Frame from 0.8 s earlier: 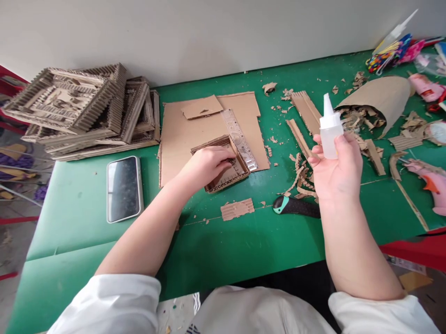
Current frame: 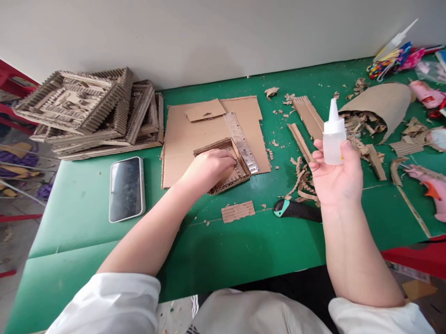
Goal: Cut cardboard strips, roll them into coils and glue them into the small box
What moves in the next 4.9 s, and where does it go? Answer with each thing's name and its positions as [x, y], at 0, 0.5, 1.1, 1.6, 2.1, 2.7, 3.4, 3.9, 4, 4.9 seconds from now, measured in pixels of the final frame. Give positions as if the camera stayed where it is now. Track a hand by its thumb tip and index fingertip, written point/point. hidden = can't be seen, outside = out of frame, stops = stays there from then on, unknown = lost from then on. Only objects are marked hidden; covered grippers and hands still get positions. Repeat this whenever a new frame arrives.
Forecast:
left hand: [229, 162]/[235, 166] [228, 169]/[236, 168] [225, 171]/[237, 172] [229, 173]/[239, 173] [233, 175]/[240, 175] [232, 174]/[240, 176] [230, 174]/[241, 177] [224, 171]/[241, 175] [223, 171]/[240, 174] [218, 167]/[233, 168]

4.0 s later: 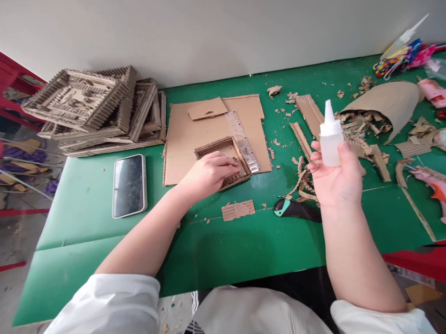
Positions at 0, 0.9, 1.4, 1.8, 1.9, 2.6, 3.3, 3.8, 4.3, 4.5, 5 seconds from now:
white glue bottle with yellow label: [331, 138] [331, 138] [343, 133] [306, 150] [298, 151] [293, 151] [286, 149] stops
left hand: [223, 169]/[241, 173] [218, 166]/[234, 166] [219, 163]/[232, 167] [151, 162]/[135, 145] [133, 171]/[116, 153] [114, 184]/[118, 168] [68, 190]/[61, 177] [108, 231]/[68, 212] [119, 230]/[79, 213] [121, 230]/[86, 208] [125, 228]/[107, 203]
right hand: [345, 139]/[332, 142] [346, 139]/[332, 142] [350, 141]/[340, 135] [289, 157]/[307, 143] [284, 159]/[300, 145] [283, 158]/[297, 145] [282, 162]/[284, 156] [285, 174]/[276, 180] [274, 178]/[271, 181] [273, 179]/[270, 182] [271, 180]/[268, 182]

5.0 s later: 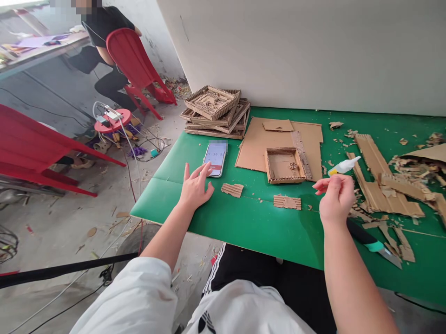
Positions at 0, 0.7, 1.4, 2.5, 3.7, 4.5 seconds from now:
notched corrugated cardboard strip: [232, 189] [232, 189] [232, 189] [232, 189] [232, 189] [242, 190]
left hand: [209, 183]/[211, 162] [210, 165]/[205, 154] [215, 174]/[216, 158] [215, 152]/[215, 134] [213, 157]/[218, 141] [242, 192]/[242, 187]
right hand: [337, 176]/[328, 182] [313, 176]/[311, 176] [322, 175]/[313, 173] [306, 180]/[309, 174] [310, 180]/[312, 172] [282, 205]/[281, 197]

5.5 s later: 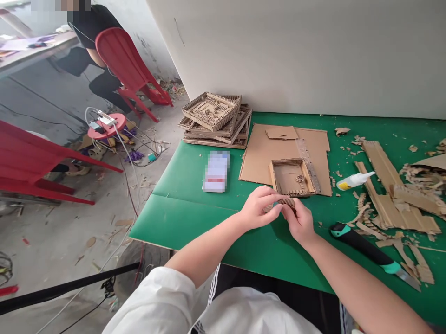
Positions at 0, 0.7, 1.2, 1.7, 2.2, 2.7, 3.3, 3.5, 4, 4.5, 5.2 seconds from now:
corrugated cardboard strip: [286, 202] [298, 202] [292, 208] stops
left hand: [282, 204]/[289, 201] [289, 197]/[290, 202] [296, 213]/[296, 212] [290, 217]/[282, 222] [288, 215]/[277, 221] [288, 216]/[277, 223] [290, 216]/[278, 223] [289, 216]/[278, 223] [288, 215]/[277, 222] [289, 215]/[277, 222] [292, 217]/[278, 223]
right hand: [283, 206]/[283, 211] [294, 206]/[294, 202] [306, 202]/[301, 199] [290, 215]/[292, 201] [292, 215]/[290, 203] [293, 212]/[291, 206] [296, 211]/[291, 205] [295, 211]/[291, 205] [292, 212]/[292, 210] [294, 212]/[294, 214] [296, 211]/[293, 215]

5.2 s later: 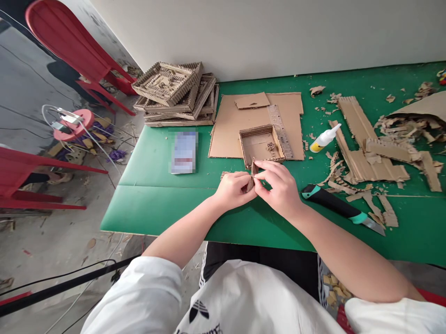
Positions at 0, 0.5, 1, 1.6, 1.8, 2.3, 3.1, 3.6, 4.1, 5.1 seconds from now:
left hand: [256, 184]/[241, 192] [256, 184]/[241, 192] [255, 184]/[242, 193] [257, 185]/[243, 193] [257, 185]/[242, 194] [259, 183]/[246, 193] [249, 178]/[258, 174] [253, 179]/[260, 171] [249, 177]/[257, 174] [250, 176]/[259, 172]
right hand: [258, 177]/[255, 181] [258, 178]/[255, 181] [254, 179]/[254, 180] [257, 177]/[256, 180] [257, 178]/[256, 180] [262, 173]/[259, 168] [265, 171]/[258, 167] [263, 171]/[260, 166] [266, 173]/[264, 169] [268, 177]/[265, 171]

